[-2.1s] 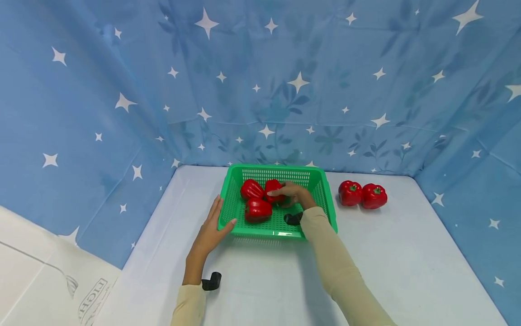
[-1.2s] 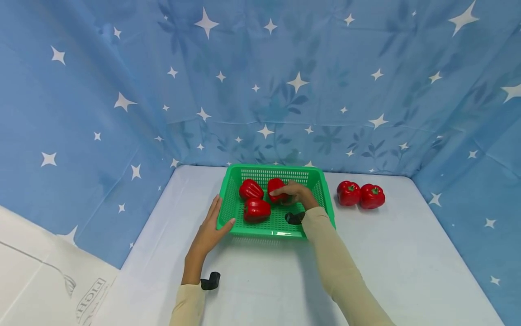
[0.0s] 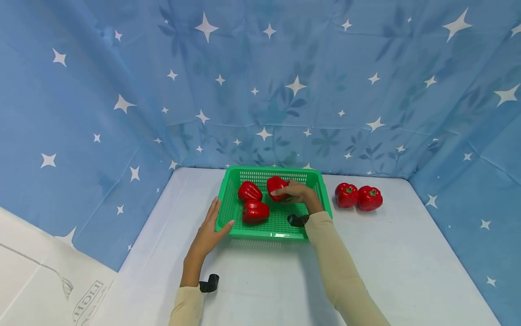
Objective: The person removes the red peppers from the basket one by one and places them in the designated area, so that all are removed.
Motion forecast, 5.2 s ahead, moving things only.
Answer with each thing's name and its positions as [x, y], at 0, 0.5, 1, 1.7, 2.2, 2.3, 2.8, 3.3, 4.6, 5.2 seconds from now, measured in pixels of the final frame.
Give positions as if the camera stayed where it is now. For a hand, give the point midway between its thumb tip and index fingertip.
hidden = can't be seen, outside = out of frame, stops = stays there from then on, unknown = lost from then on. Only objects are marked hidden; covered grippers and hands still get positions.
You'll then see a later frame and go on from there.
red bell pepper: [278, 189] [279, 187] [282, 184] [284, 180] [290, 175] [291, 174] [292, 174] [297, 173] [335, 184] [349, 208]
right hand: [281, 188] [283, 186] [287, 182] [293, 176] [298, 171] [300, 170] [302, 169] [307, 168] [347, 182] [358, 208]

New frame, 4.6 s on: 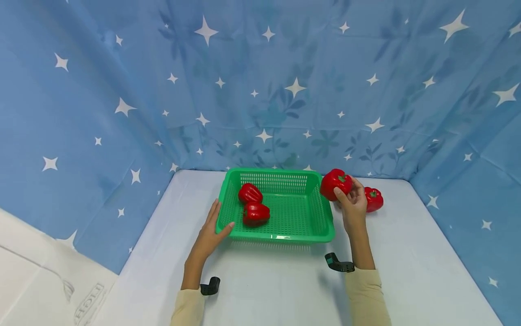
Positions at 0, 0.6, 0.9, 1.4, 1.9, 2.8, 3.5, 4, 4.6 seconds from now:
red bell pepper: [335, 185] [350, 209] [356, 216] [355, 215] stops
right hand: [347, 183] [359, 209] [364, 216] [362, 216] [359, 214] [360, 213] [365, 213] [368, 204] [348, 181]

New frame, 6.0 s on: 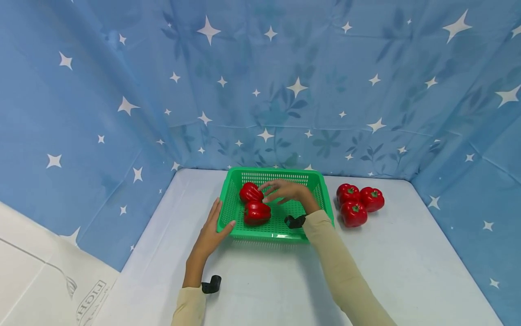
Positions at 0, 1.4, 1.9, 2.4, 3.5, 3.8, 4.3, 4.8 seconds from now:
red bell pepper: [257, 214] [257, 214] [259, 215] [258, 215] [265, 198] [268, 193] [269, 188] [275, 187]
right hand: [265, 197] [255, 211] [255, 212] [257, 212] [265, 194] [267, 190] [271, 183] [278, 181]

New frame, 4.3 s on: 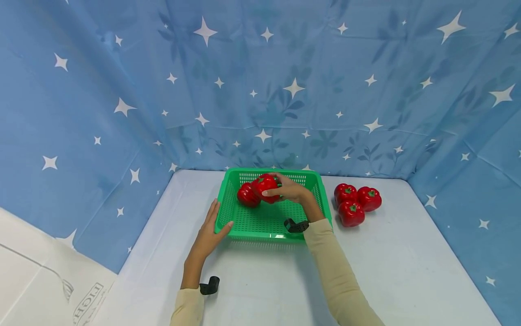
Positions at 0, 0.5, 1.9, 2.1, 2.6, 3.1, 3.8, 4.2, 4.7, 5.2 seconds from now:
red bell pepper: [267, 188] [273, 187] [361, 177] [377, 184] [390, 208] [382, 219] [377, 218] stops
right hand: [269, 184] [276, 182] [369, 176] [385, 184] [399, 209] [391, 219] [384, 218] [384, 217] [386, 219] [387, 220]

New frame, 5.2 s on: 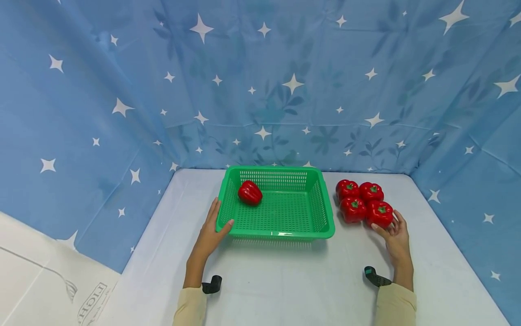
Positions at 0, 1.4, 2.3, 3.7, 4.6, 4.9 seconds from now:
right hand: [390, 216] [420, 209] [365, 169] [274, 166] [260, 177] [257, 183]

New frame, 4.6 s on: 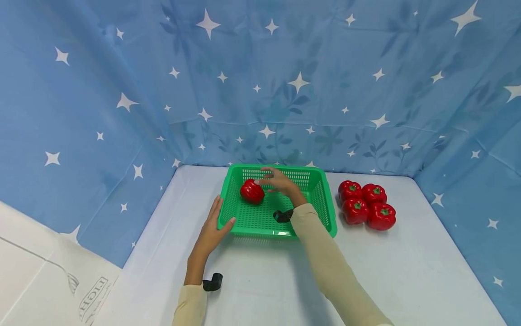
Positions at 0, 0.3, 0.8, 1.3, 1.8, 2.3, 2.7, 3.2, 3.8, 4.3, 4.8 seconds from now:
red bell pepper: [252, 191] [252, 191] [252, 192] [252, 192] [249, 192] [248, 193] [248, 191] [252, 186] [257, 182] [261, 179] [262, 181]
right hand: [263, 176] [260, 181] [256, 187] [255, 189] [255, 188] [254, 188] [254, 187] [257, 182] [260, 177] [265, 173] [267, 174]

